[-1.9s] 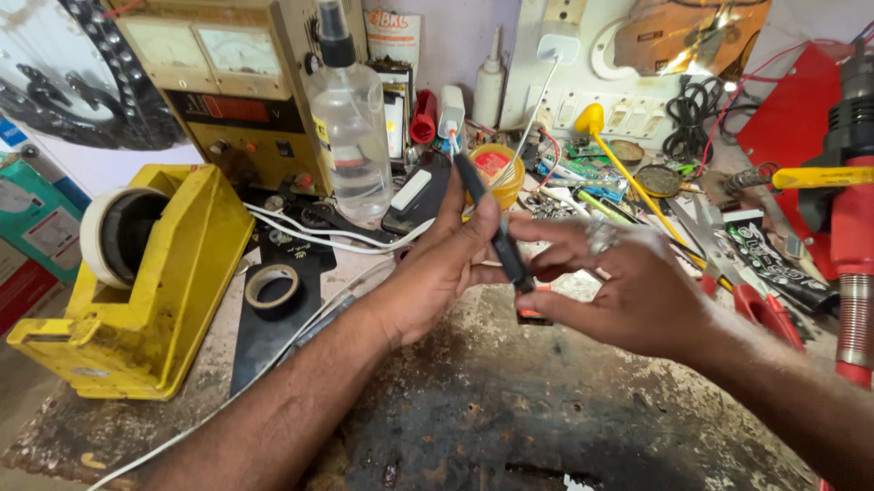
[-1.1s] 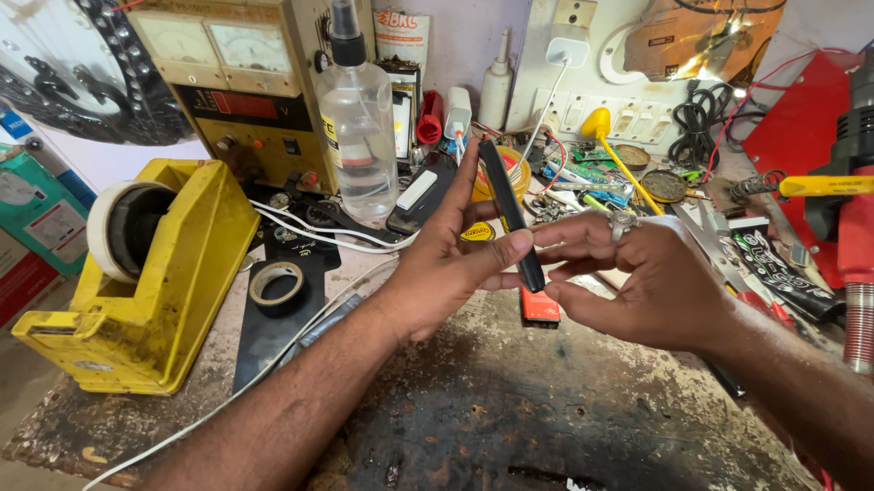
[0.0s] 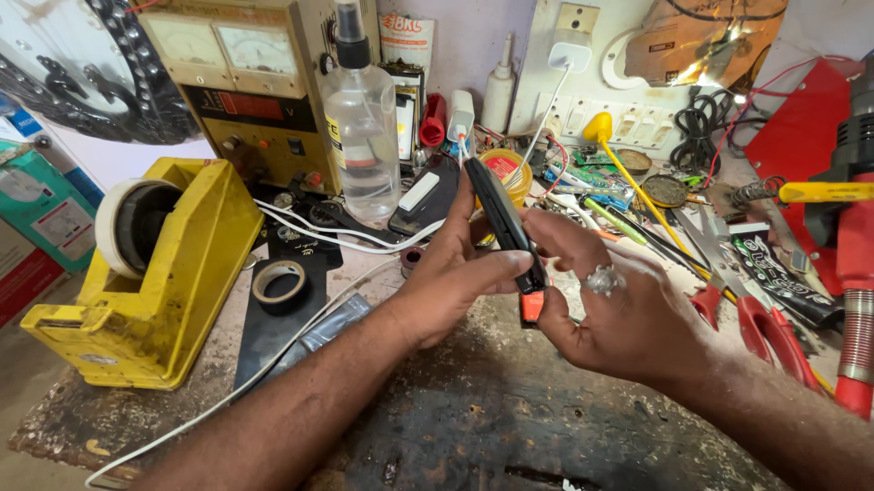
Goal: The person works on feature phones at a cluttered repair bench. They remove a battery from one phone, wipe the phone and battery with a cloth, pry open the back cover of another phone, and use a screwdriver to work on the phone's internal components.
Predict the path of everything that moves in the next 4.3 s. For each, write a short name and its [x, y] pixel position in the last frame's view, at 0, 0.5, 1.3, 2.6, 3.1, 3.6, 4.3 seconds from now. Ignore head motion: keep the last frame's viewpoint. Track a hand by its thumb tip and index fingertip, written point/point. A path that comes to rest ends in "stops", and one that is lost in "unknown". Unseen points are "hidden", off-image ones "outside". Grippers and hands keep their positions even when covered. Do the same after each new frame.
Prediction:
black feature phone: [505, 225] [496, 218] [476, 208] [518, 219] [529, 234] stops
black phone back cover: [511, 222] [565, 186] [545, 235] [570, 260] stops
red phone battery: [531, 307] [531, 307] [531, 307] [574, 209] [552, 223] [525, 258] [524, 256]
left hand: [517, 259]/[468, 166] [486, 238]/[507, 168] [437, 176]/[504, 177] [490, 205]/[526, 193] [506, 213]/[536, 208] [512, 221]/[542, 216] [511, 224]/[538, 206]
right hand: [550, 293]/[540, 211] [620, 241]/[600, 206] [573, 256]/[575, 230] [602, 214]/[595, 197] [587, 222]/[570, 198] [547, 263]/[541, 228] [546, 260]/[537, 223]

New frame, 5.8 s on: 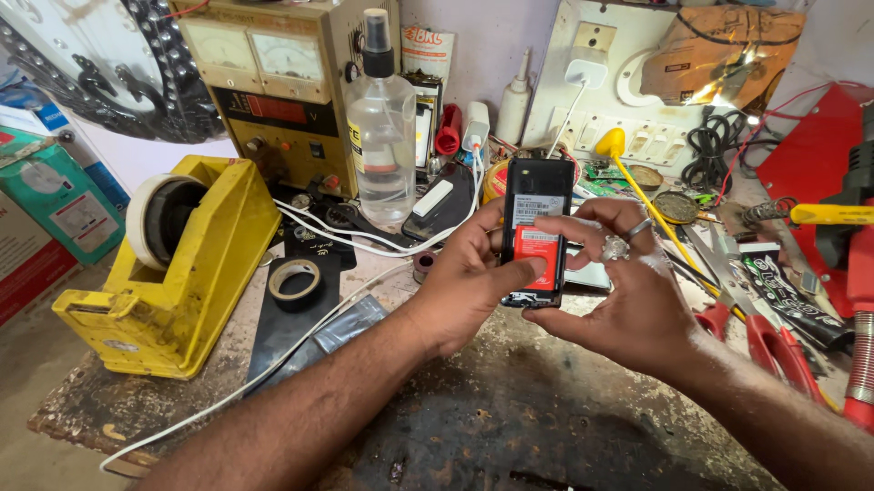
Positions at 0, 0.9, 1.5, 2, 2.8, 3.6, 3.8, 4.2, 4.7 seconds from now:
black feature phone: [538, 229] [534, 228] [542, 235] [521, 220] [530, 232] [492, 215] [482, 207] [473, 198] [507, 217]
black phone back cover: [587, 276] [587, 276] [587, 276] [587, 276] [587, 276] [587, 276] [587, 276] [544, 251] [549, 218]
red phone battery: [535, 259] [532, 257] [537, 270] [519, 247] [527, 260] [575, 292] [562, 370] stops
left hand: [536, 269]/[538, 207] [536, 269]/[538, 195] [541, 278]/[540, 204] [520, 258]/[517, 187] [527, 272]/[534, 209] [478, 203]/[499, 196] [462, 194]/[485, 181] [459, 189]/[469, 164] [494, 205]/[514, 173]
right hand: [534, 321]/[546, 229] [527, 330]/[550, 219] [526, 330]/[532, 234] [566, 278]/[540, 267] [535, 313]/[550, 225] [577, 279]/[569, 272] [546, 317]/[550, 298] [578, 267]/[581, 255] [583, 236]/[577, 225]

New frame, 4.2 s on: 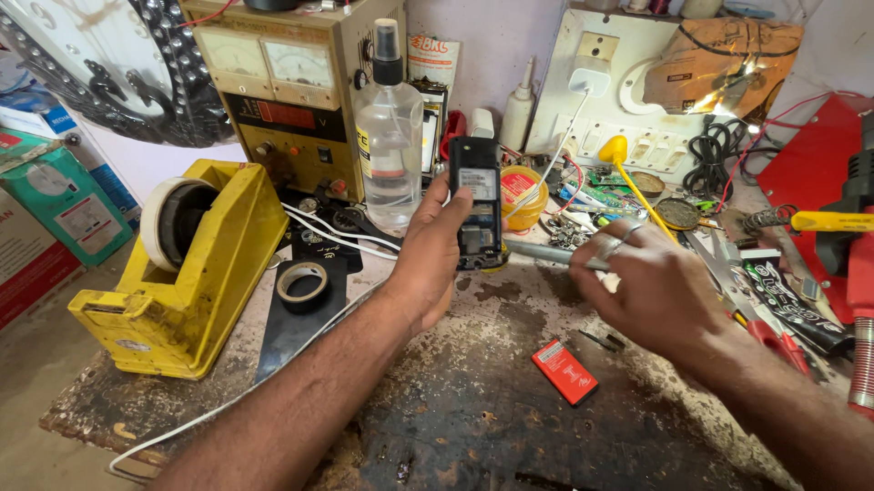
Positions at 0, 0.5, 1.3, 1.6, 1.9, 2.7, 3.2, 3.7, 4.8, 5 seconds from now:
black feature phone: [477, 203] [511, 222] [539, 244] [547, 249] [556, 264] [555, 230] [566, 231] [560, 237] [543, 246] [494, 213]
black phone back cover: [549, 255] [553, 223] [540, 244] [549, 248] [559, 262] [557, 229] [569, 227] hidden hidden hidden
left hand: [464, 193]/[474, 169] [498, 210]/[518, 179] [532, 255]/[541, 211] [542, 269]/[551, 216] [555, 282]/[556, 217] [507, 226]/[516, 210] [483, 202]/[523, 221] [499, 215]/[531, 223] [531, 269]/[536, 256] [480, 221]/[499, 217]
right hand: [580, 272]/[584, 260] [586, 241]/[579, 230] [565, 264]/[571, 248] [607, 226]/[584, 213] [606, 218]/[585, 222] [602, 232]/[595, 201] [592, 258]/[606, 224] [618, 218]/[595, 198] [719, 178]/[600, 203] [662, 188]/[630, 188]

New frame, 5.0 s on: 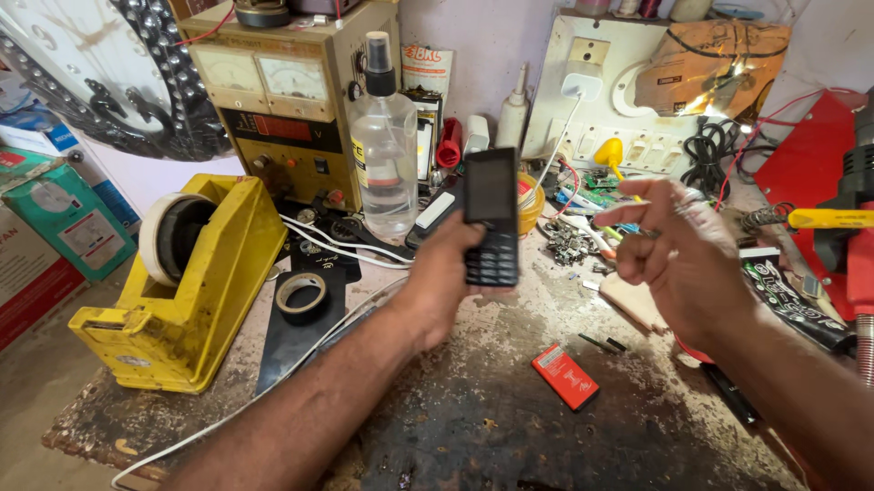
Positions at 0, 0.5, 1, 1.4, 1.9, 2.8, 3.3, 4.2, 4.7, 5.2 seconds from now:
black feature phone: [492, 218] [458, 207] [454, 205] [507, 253] [501, 279] [548, 313] [537, 301] [526, 265] [545, 286] [512, 269]
beige cleaning cloth: [631, 301] [631, 301] [631, 301] [631, 301] [652, 295] [560, 250] [576, 249] [582, 266] [545, 304] [581, 260]
left hand: [479, 227]/[497, 222] [422, 183]/[499, 197] [423, 180]/[488, 183] [537, 263]/[513, 233] [502, 272]/[498, 226] [506, 231]/[590, 269] [505, 236]/[575, 246] [560, 290]/[536, 225] [514, 256]/[539, 241] [453, 208]/[528, 220]
right hand: [658, 189]/[627, 190] [551, 309]/[535, 294] [552, 289]/[540, 289] [642, 245]/[659, 245] [675, 295]/[673, 280] [578, 261]/[564, 241] [573, 272]/[586, 263] [594, 243]/[597, 246] [556, 308]/[536, 293] [593, 266]/[577, 255]

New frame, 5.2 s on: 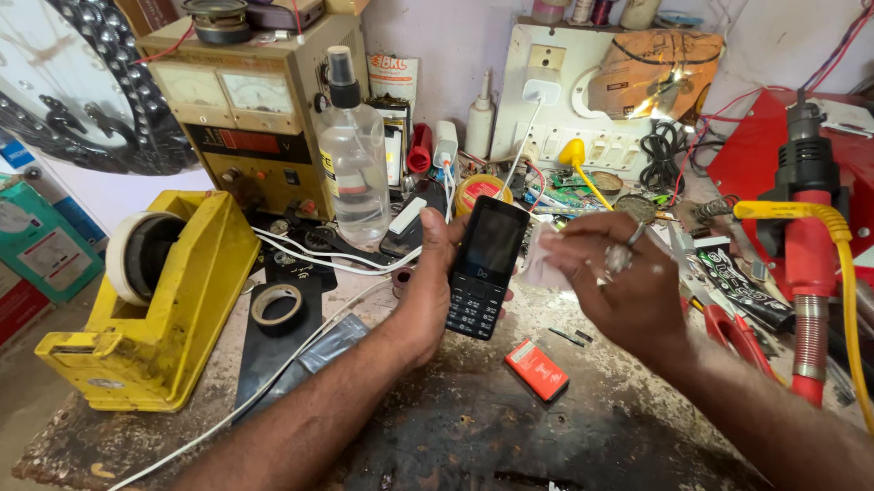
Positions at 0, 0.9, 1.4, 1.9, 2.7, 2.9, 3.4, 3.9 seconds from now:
black feature phone: [485, 269] [513, 286] [512, 276] [493, 265] [474, 260] [485, 263] [518, 266] [539, 292]
beige cleaning cloth: [545, 258] [531, 277] [545, 277] [521, 292] [570, 333] stops
left hand: [425, 213]/[499, 220] [488, 261]/[535, 219] [529, 289]/[507, 262] [481, 237]/[466, 227] [466, 223]/[461, 215] [495, 238]/[474, 213] [537, 273]/[493, 221] [534, 275]/[516, 236]
right hand: [561, 262]/[545, 253] [545, 278]/[529, 265] [548, 257]/[532, 239] [525, 273]/[512, 279] [574, 288]/[572, 273] [589, 266]/[586, 257] [550, 337]/[534, 305] [575, 322]/[543, 310]

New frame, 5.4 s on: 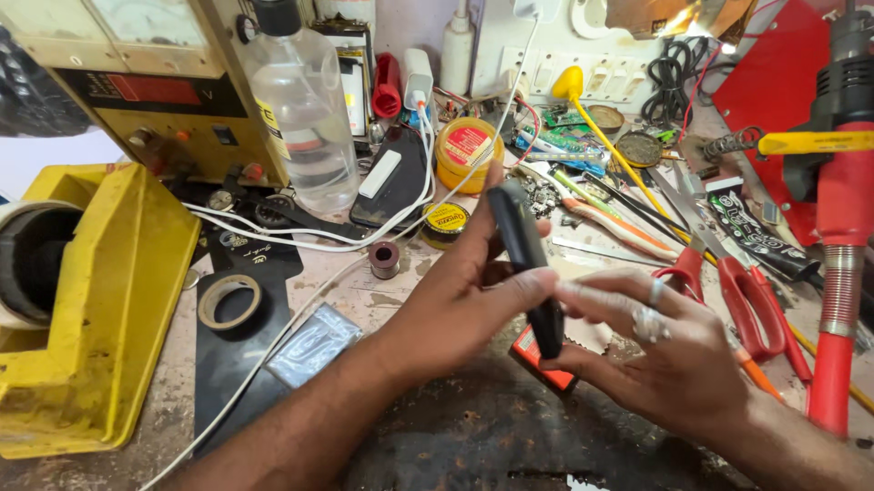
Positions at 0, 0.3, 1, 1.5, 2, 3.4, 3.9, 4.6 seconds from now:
black feature phone: [527, 270] [503, 242] [420, 260] [410, 246] [392, 236] [402, 239] [419, 250] [339, 245]
black phone back cover: [533, 269] [504, 242] hidden hidden hidden [402, 239] [419, 250] hidden
red phone battery: [544, 363] [544, 363] [541, 342] [550, 314] [557, 292] [558, 299] [550, 310] [558, 306]
left hand: [542, 272]/[497, 161] [506, 238]/[511, 187] [431, 249]/[429, 225] [400, 252]/[387, 183] [378, 235]/[379, 204] [395, 241]/[426, 211] [407, 236]/[449, 220] [369, 284]/[318, 241]
right hand: [559, 363]/[560, 290] [563, 323]/[561, 292] [531, 339]/[531, 303] [544, 324]/[545, 278] [560, 263]/[575, 245] [528, 300]/[521, 264] [531, 289]/[528, 256] [560, 297]/[548, 253]

